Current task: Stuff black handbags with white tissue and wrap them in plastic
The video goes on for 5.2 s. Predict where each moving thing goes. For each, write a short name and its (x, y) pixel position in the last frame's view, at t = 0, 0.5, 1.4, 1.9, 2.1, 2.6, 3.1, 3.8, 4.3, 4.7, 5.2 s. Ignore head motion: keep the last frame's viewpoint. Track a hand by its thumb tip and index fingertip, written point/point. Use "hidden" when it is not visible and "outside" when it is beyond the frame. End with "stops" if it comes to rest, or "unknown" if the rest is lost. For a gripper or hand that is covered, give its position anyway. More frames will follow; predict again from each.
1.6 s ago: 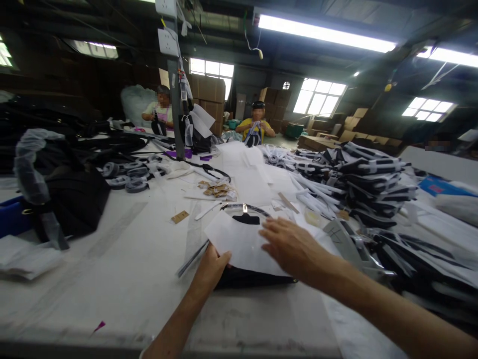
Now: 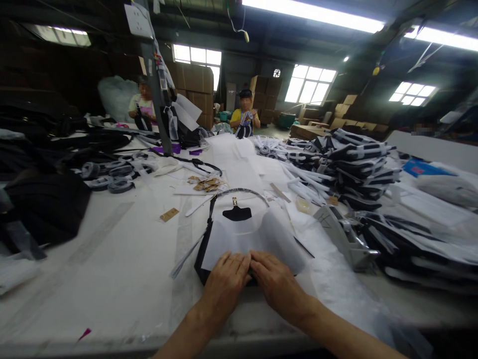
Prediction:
white tissue sheet: (250, 239) (250, 238) (249, 238) (248, 239) (248, 238) (245, 243) (247, 246) (246, 248) (246, 249) (245, 248) (244, 253)
left hand: (246, 271)/(252, 256) (250, 284)/(251, 261) (248, 281)/(251, 266) (242, 272)/(248, 266) (246, 274)/(251, 250) (251, 282)/(246, 250) (242, 241)/(244, 239) (250, 242)/(236, 227) (250, 240)/(236, 232) (250, 242)/(236, 230) (225, 237)/(229, 227)
right hand: (258, 272)/(245, 262) (256, 285)/(252, 265) (255, 283)/(253, 272) (258, 276)/(246, 250) (262, 272)/(247, 253) (248, 242)/(244, 235) (249, 247)/(249, 242) (245, 234)/(249, 233) (246, 224)/(252, 234) (251, 221)/(257, 206) (251, 234)/(245, 226)

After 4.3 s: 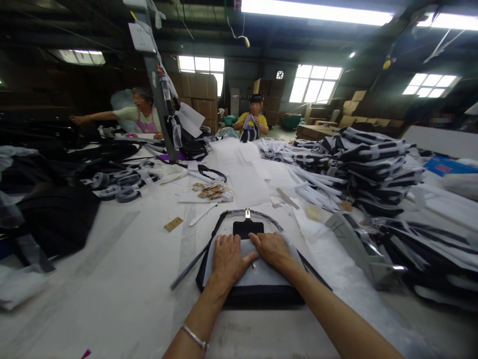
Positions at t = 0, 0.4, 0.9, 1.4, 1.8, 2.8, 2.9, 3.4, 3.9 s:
white tissue sheet: (252, 261) (251, 260) (250, 267) (252, 272) stops
left hand: (256, 252)/(241, 242) (256, 254)/(241, 241) (229, 249)/(234, 238) (224, 248)/(232, 237) (252, 266)/(251, 265) (257, 303)/(261, 300) (257, 304)/(260, 303) (253, 302)/(263, 285) (253, 299)/(261, 287)
right hand: (251, 234)/(258, 244) (257, 231)/(263, 214) (256, 245)/(250, 237) (258, 269)/(253, 266) (259, 273)/(255, 271) (259, 285)/(254, 283) (260, 287)/(254, 285) (259, 284)/(255, 278) (259, 274)/(254, 279)

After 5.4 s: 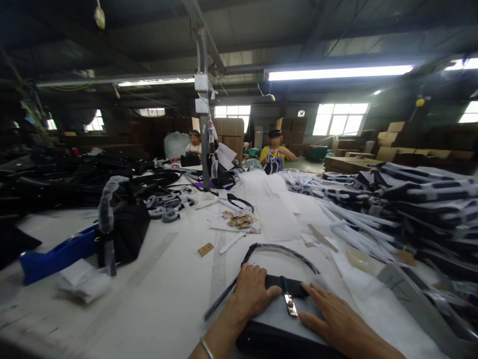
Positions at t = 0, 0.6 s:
left hand: (279, 290)/(266, 281) (277, 288)/(266, 269)
right hand: (302, 314)/(302, 287) (294, 287)/(298, 277)

